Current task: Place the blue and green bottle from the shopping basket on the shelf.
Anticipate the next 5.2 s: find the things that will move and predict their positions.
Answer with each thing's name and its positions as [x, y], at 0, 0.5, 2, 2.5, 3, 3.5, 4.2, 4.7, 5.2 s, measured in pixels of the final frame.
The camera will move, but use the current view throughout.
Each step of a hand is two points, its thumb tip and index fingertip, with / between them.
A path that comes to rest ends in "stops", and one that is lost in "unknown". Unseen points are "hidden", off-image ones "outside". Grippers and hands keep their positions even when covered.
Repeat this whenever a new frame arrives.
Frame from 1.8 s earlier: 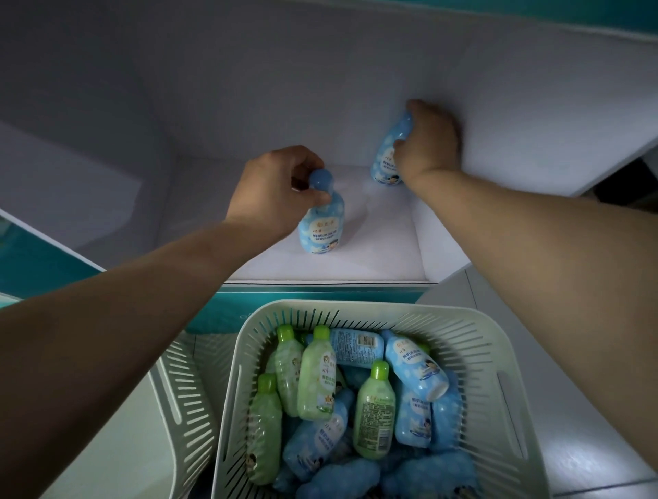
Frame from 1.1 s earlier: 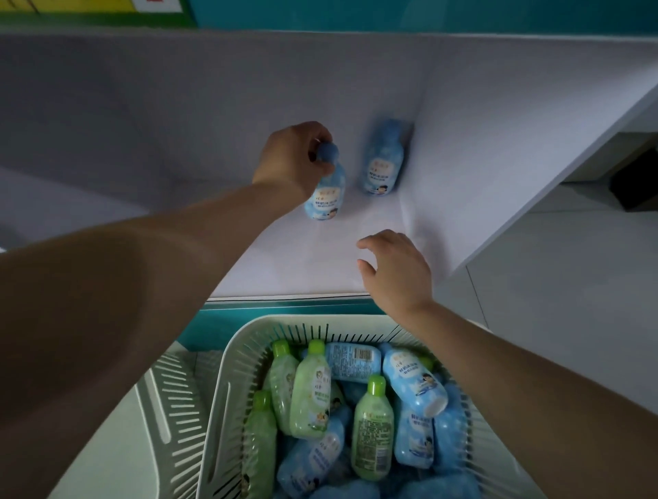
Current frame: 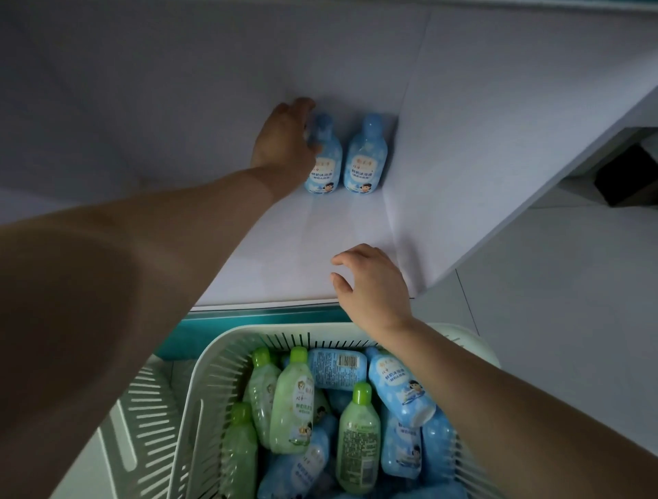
blue bottle: [401, 388] [401, 388] [382, 455] [379, 468] [328, 443] [268, 268] [272, 167] stops
blue bottle: [336, 368] [336, 368] [329, 409] [322, 408] [280, 386] [191, 255] [183, 225] stops
left hand: [313, 140]/[311, 103] [323, 310]/[333, 298] [318, 391]/[311, 373] [308, 380]/[310, 368] [284, 336]/[301, 312] [171, 215]/[192, 180] [165, 191]/[180, 177] [167, 188]/[182, 176] [172, 192]/[187, 175]
right hand: [335, 267]/[332, 252] [380, 344]/[374, 341] [344, 406]/[362, 409] [342, 434]/[348, 417] [306, 410]/[315, 381] [262, 239]/[271, 210] [251, 139]/[267, 118] stops

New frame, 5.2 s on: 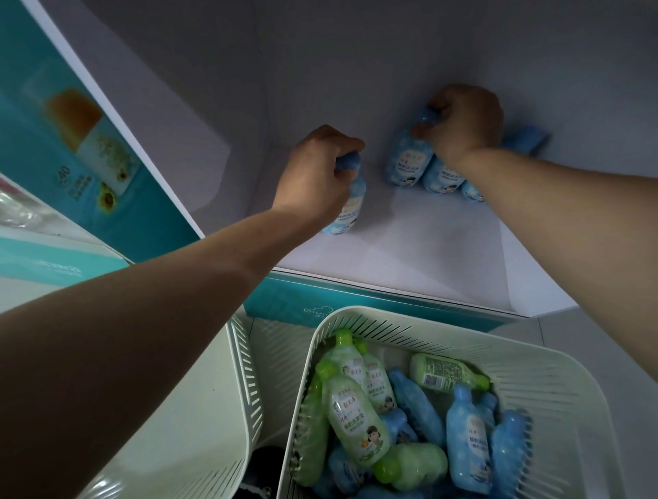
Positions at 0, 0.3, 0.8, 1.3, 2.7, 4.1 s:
blue bottle: [347, 200] [352, 193] [359, 158] [370, 145] stops
green bottle: [355, 415] [355, 415] [355, 415] [355, 415] [355, 415] [350, 390]
green bottle: [347, 358] [347, 358] [347, 358] [347, 358] [347, 358] [382, 393]
left hand: [341, 164]/[353, 151] [347, 158]/[363, 144] [360, 114]/[375, 101] [375, 100]/[385, 90] [403, 212]/[415, 203] [363, 380]/[377, 354]
right hand: [408, 127]/[425, 108] [413, 128]/[432, 112] [408, 222]/[411, 216] [408, 242]/[408, 237] [428, 269]/[428, 265] [377, 374]/[386, 369]

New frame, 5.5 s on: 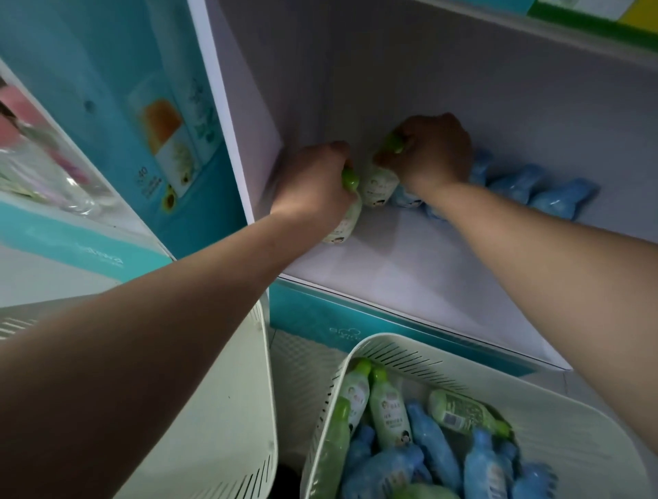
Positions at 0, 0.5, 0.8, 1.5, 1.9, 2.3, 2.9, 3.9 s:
green bottle: [345, 214] [343, 216] [344, 216] [343, 172] [344, 163] [346, 159] [342, 143] [342, 143]
green bottle: [355, 394] [355, 394] [355, 394] [355, 394] [355, 394] [355, 394] [355, 394] [348, 421]
left hand: [346, 182]/[349, 163] [347, 189]/[349, 169] [347, 188]/[348, 167] [341, 121]/[340, 118] [342, 116]/[341, 113] [339, 143]/[349, 95] [419, 302]/[444, 296] [368, 399]/[364, 355]
right hand: [374, 150]/[393, 136] [375, 140]/[401, 128] [374, 145]/[403, 127] [387, 256]/[383, 259] [399, 266]/[395, 268] [399, 270]/[395, 274] [457, 367]/[454, 370] [379, 385]/[375, 381]

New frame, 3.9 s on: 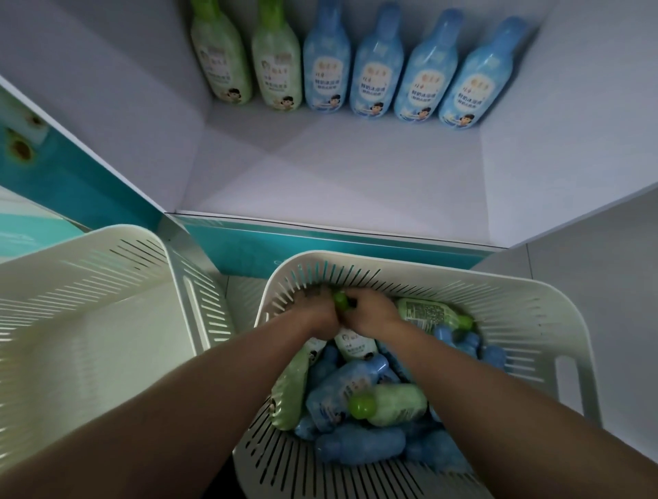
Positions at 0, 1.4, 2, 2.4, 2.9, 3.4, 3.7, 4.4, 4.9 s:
green bottle: [314, 346] [264, 176] [220, 102] [223, 98] [225, 98] [215, 68] [213, 84] stops
green bottle: [353, 334] [344, 186] [325, 153] [326, 151] [327, 154] [308, 135] [287, 113] [273, 98] [272, 96]
left hand: [327, 322]/[322, 283] [272, 138]/[255, 96] [197, 56]/[193, 28] [193, 45]/[194, 28] [189, 40]/[190, 30] [223, 93]/[212, 23] [231, 170]/[216, 124] [241, 179]/[228, 142] [250, 179]/[239, 142]
right hand: [334, 307]/[333, 305] [331, 154]/[380, 147] [308, 121]/[342, 110] [309, 120]/[342, 107] [310, 124]/[343, 110] [286, 105]/[319, 97] [260, 76]/[297, 78] [249, 58]/[278, 48] [249, 61]/[274, 52]

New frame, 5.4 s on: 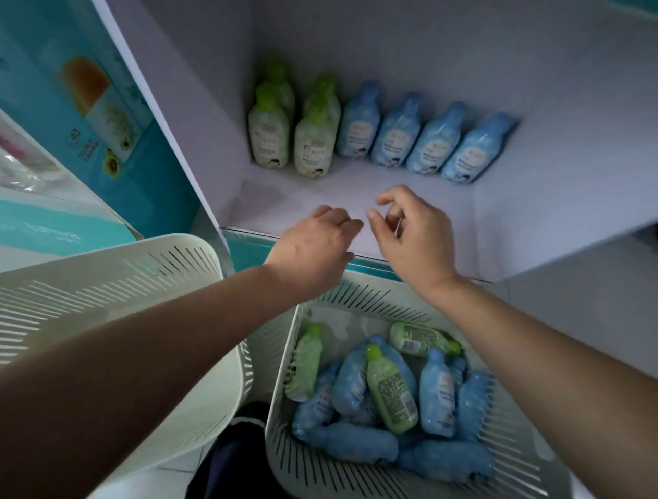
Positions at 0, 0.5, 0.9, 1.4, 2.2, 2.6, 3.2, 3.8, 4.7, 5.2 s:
blue bottle: [352, 380] [348, 397] [347, 391] [348, 363] [357, 336] [357, 291] [356, 211] [358, 153] [355, 153] [355, 147]
blue bottle: [437, 395] [437, 405] [431, 401] [423, 365] [391, 353] [393, 323] [404, 220] [411, 202] [408, 199] [404, 174]
left hand: [350, 252]/[354, 223] [367, 387]/[359, 356] [362, 404]/[354, 333] [364, 362]/[366, 350] [398, 304]/[392, 298] [396, 258]/[382, 250] [392, 187]/[376, 172] [382, 132]/[372, 110] [375, 139]/[362, 123] [364, 200]/[364, 175]
right hand: [370, 211]/[378, 204] [424, 362]/[423, 351] [411, 363]/[421, 353] [413, 333]/[409, 321] [395, 322]/[387, 300] [397, 289]/[411, 279] [411, 179]/[435, 173] [418, 169]/[437, 163] [414, 168]/[431, 160] [405, 147]/[424, 145]

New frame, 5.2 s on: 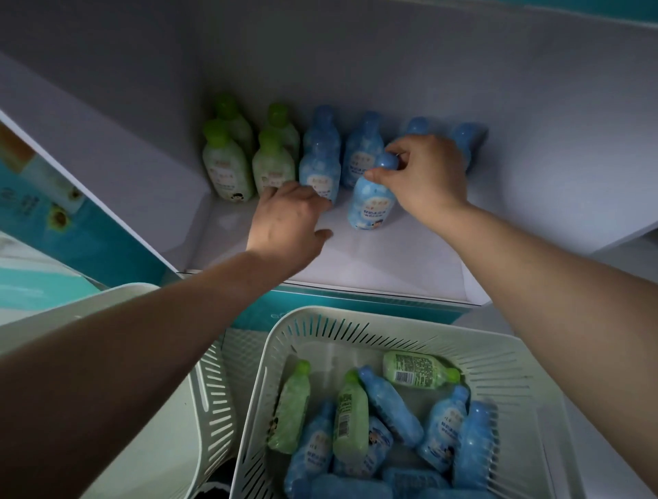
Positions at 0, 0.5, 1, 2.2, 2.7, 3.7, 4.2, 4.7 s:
blue bottle: [373, 196] [363, 182] [361, 181] [369, 193] stops
blue bottle: [313, 452] [313, 452] [313, 452] [308, 461] [336, 427] [356, 292] [404, 224] [422, 196]
blue bottle: [392, 406] [392, 406] [392, 406] [394, 418] [392, 392] [412, 300] [440, 252] [441, 252]
left hand: [329, 229]/[327, 202] [321, 242]/[319, 211] [325, 246]/[325, 216] [326, 433]/[327, 405] [349, 400]/[346, 379] [367, 262]/[362, 229] [415, 192]/[413, 166] [436, 170]/[433, 146]
right hand: [364, 170]/[386, 166] [354, 153]/[378, 151] [365, 160]/[389, 138] [368, 384]/[358, 371] [388, 371]/[381, 358] [412, 251]/[438, 257] [443, 214]/[471, 219] [443, 212]/[466, 208]

